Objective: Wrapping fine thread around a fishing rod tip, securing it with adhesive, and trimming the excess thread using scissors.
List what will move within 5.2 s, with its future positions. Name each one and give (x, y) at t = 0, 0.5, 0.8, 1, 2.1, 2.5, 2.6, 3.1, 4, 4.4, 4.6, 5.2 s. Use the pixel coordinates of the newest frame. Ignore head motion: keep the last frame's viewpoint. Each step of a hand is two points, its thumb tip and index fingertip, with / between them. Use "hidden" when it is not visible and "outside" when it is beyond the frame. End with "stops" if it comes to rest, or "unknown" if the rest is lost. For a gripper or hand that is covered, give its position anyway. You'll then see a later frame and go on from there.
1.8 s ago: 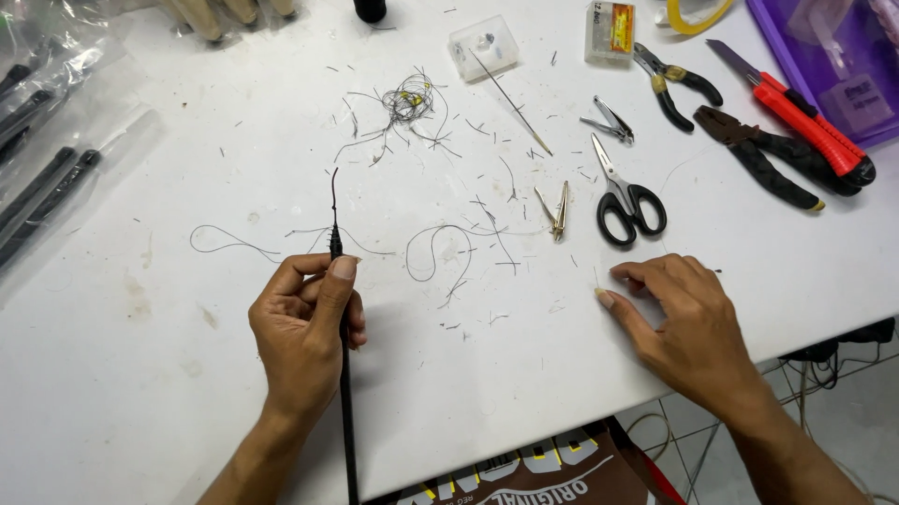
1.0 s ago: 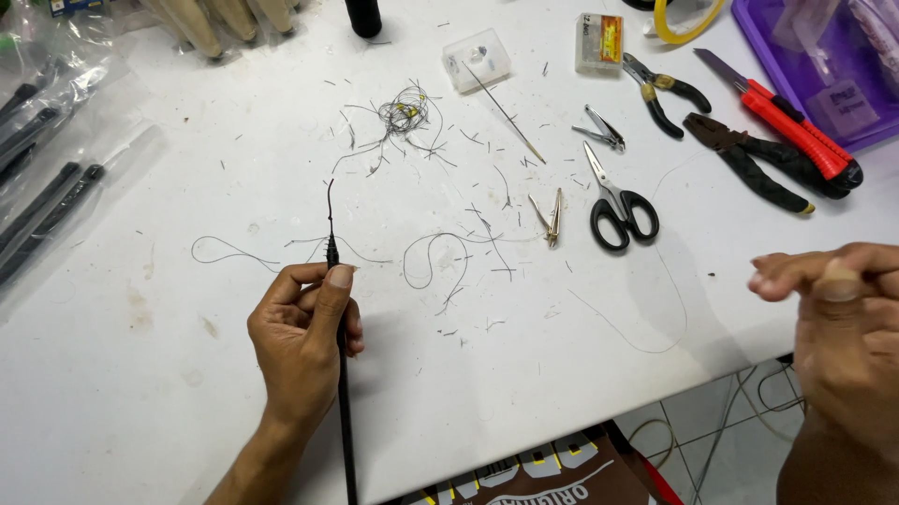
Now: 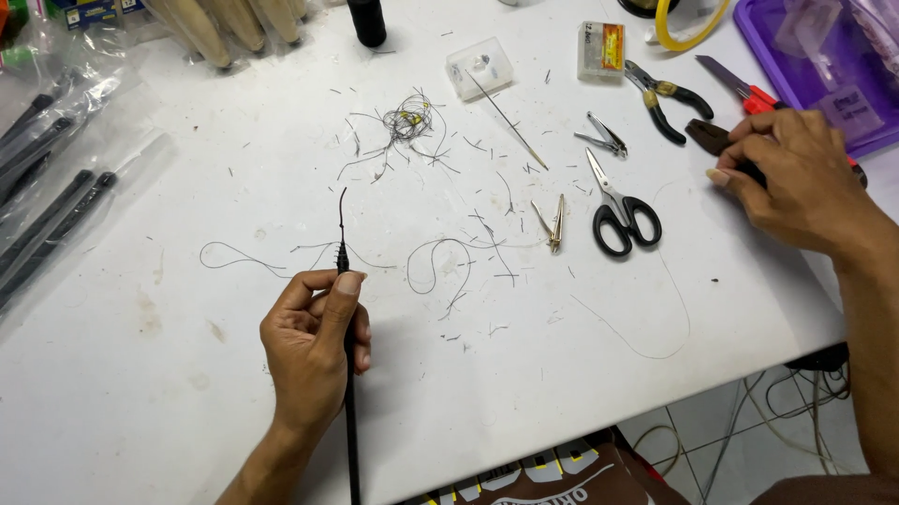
black fishing rod: (350, 358) (351, 354) (349, 363) (354, 365) (320, 391) (325, 397) (320, 396) (350, 396) (366, 382) stops
fine pale thread strand: (688, 320) (709, 319) (689, 331) (645, 341) (601, 278) (636, 292) (632, 287) (615, 287) (543, 282) (519, 284) (518, 284) (493, 306)
left hand: (351, 279)/(355, 295) (349, 274)/(364, 288) (342, 281)/(376, 298) (381, 295)/(395, 294) (377, 342)/(399, 355) (383, 343)/(405, 360) (377, 340)/(398, 356) (413, 333)/(421, 347) (416, 322)/(424, 338) (414, 324)/(422, 340) (413, 323)/(420, 339) (419, 324)/(427, 334)
right hand: (719, 178)/(726, 173) (876, 219)/(864, 219) (829, 214)/(806, 181) (617, 266)/(574, 233) unknown

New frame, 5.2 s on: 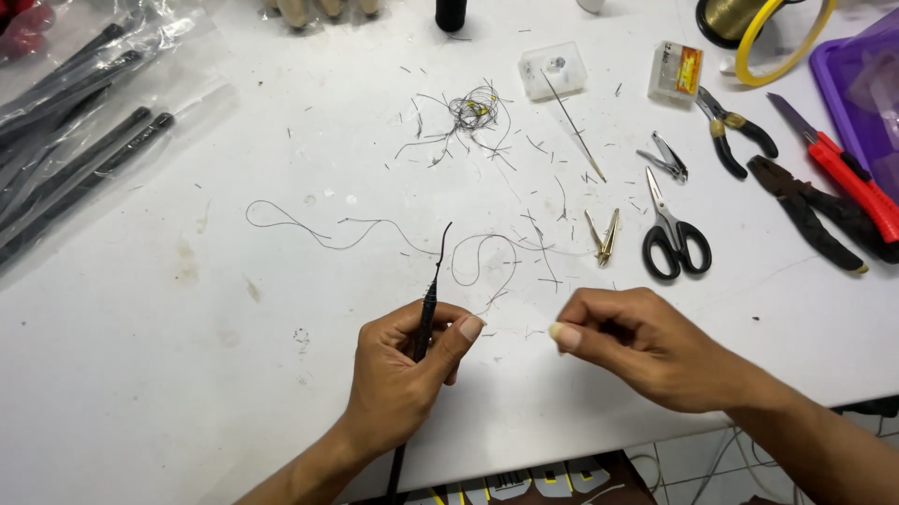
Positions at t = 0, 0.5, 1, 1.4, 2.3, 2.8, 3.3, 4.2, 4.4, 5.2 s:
fine pale thread strand: (541, 317) (621, 333) (608, 339) (612, 340) (607, 340) (605, 342) (606, 339) (606, 344) (605, 344) (634, 336)
left hand: (475, 324)/(477, 334) (467, 317)/(475, 319) (462, 320)/(471, 329) (463, 319)/(472, 327) (462, 320)/(470, 332) (463, 321)/(471, 331) (464, 322)/(471, 331) (462, 320)/(469, 330) (462, 320)/(469, 330) (450, 320)/(477, 322)
right hand: (557, 336)/(572, 362) (555, 217)/(555, 214) (495, 162)/(506, 176) (512, 157)/(517, 169) (504, 138)/(514, 162) (478, 142)/(491, 158) (507, 135)/(517, 153) (476, 121)/(488, 144) (488, 120)/(501, 143) (613, 190)/(581, 163)

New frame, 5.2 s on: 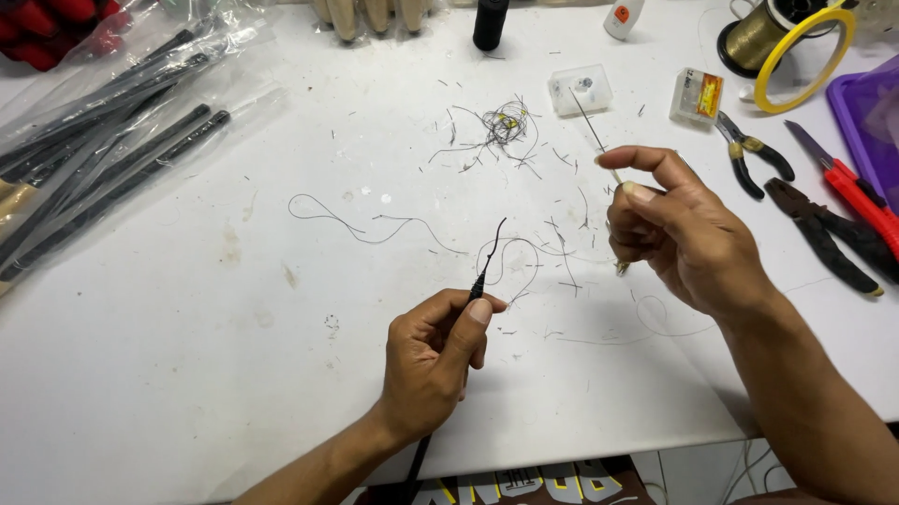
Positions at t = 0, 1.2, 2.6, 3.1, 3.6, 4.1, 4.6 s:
black fishing rod: (452, 359) (519, 369) (516, 385) (506, 380) (512, 379) (507, 372) (500, 372)
fine pale thread strand: (653, 330) (631, 343) (631, 341) (602, 340) (609, 345) (597, 338) (576, 318)
left hand: (479, 307)/(503, 314) (566, 325)/(557, 324) (553, 358)/(551, 317) (547, 333)/(548, 337) (547, 338)/(555, 321) (547, 338)/(550, 325) (539, 328)/(542, 308)
right hand: (637, 195)/(607, 170) (610, 294)/(602, 295) (609, 270)/(601, 276) (572, 311)/(561, 307) (587, 288)/(577, 287) (580, 307)/(575, 302) (592, 323)/(602, 334)

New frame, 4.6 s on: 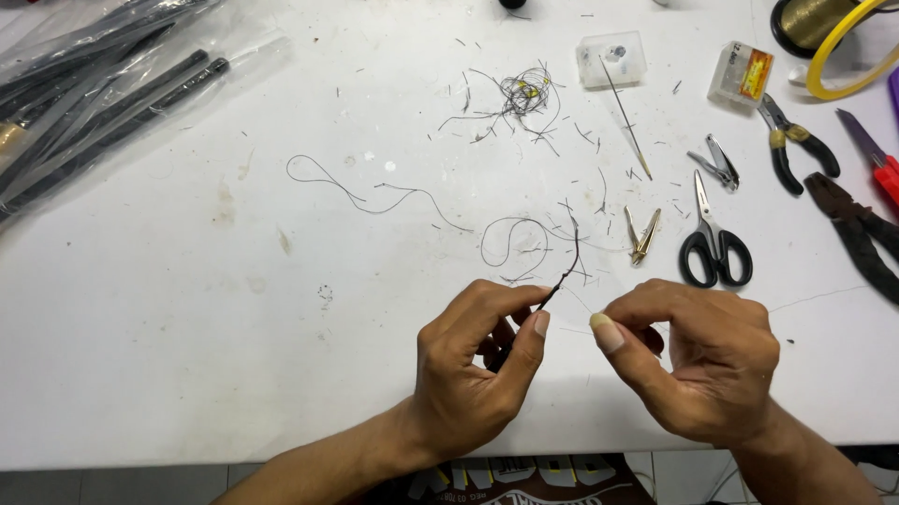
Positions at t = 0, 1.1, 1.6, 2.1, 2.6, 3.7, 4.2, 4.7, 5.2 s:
fine pale thread strand: (583, 311) (581, 312) (580, 314) (582, 311) (579, 318) (726, 331) (720, 336) (746, 324) (746, 324)
left hand: (540, 318)/(546, 297) (538, 320)/(546, 288) (537, 321)/(543, 282) (533, 321)/(544, 283) (532, 324)/(546, 285) (538, 334)/(555, 300) stops
right hand: (600, 318)/(609, 330) (593, 320)/(602, 336) (592, 320)/(603, 336) (595, 315)/(604, 331) (592, 326)/(597, 332) (551, 338)/(553, 335) (549, 346)/(550, 347) (599, 330)/(583, 306) (595, 327)/(579, 306)

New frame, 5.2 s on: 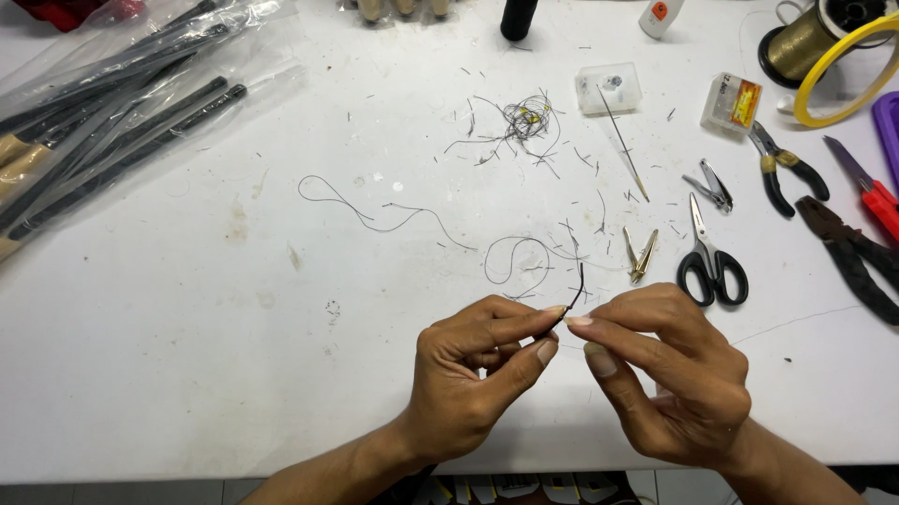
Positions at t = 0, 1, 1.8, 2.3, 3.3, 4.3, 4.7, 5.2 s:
black fishing rod: (497, 384) (493, 379) (485, 366) stops
fine pale thread strand: (742, 339) (666, 347) (673, 342) (668, 343) (664, 342) (626, 348) stops
long thin metal needle: (622, 143) (622, 143) (656, 95) (666, 92) (690, 238) (613, 321) stops
left hand: (548, 347)/(558, 312) (538, 338)/(548, 303) (528, 328)/(537, 292) stops
right hand: (597, 342)/(582, 321) (661, 185)/(664, 163) (658, 103)/(669, 112) (666, 92)/(677, 95) (700, 255)/(718, 245) (647, 327)/(666, 321) (652, 333)/(675, 323) (657, 331)/(682, 321)

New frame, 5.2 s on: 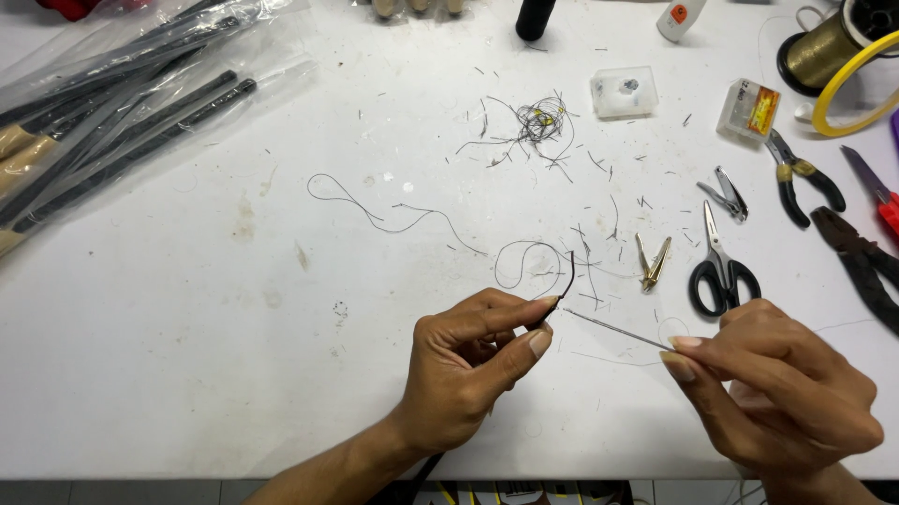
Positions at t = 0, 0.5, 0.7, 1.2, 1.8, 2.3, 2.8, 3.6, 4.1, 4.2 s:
black fishing rod: (494, 377) (495, 377) (494, 376) (494, 377) (493, 374) (498, 371) (495, 364) (469, 386) (332, 383) (327, 380)
fine pale thread strand: (639, 363) (677, 359) (680, 361) (681, 363) (682, 363) (686, 363) (684, 362) (685, 359) (631, 368) (614, 365)
long thin metal needle: (634, 337) (709, 155) (676, 115) (638, 141) (639, 156) stops
gold nail clipper: (652, 265) (652, 265) (652, 265) (652, 265) (652, 265) (653, 268) (693, 244) (728, 262) (738, 375) (716, 383)
left hand: (541, 339)/(551, 303) (542, 338)/(551, 300) (540, 334)/(551, 299) (538, 334)/(549, 297) (538, 332)/(547, 295) (539, 328)/(523, 293) (535, 316)/(501, 297) (559, 347)/(548, 358) (548, 349)/(535, 363) (548, 347)/(540, 363)
right hand: (670, 346)/(697, 337) (736, 180)/(741, 191) (685, 133)/(691, 151) (633, 151)/(644, 161) (656, 156)/(675, 165) (638, 251)/(658, 262) (686, 231)/(690, 248) (725, 263)/(718, 269) (741, 409)/(790, 324) (713, 425)/(763, 351)

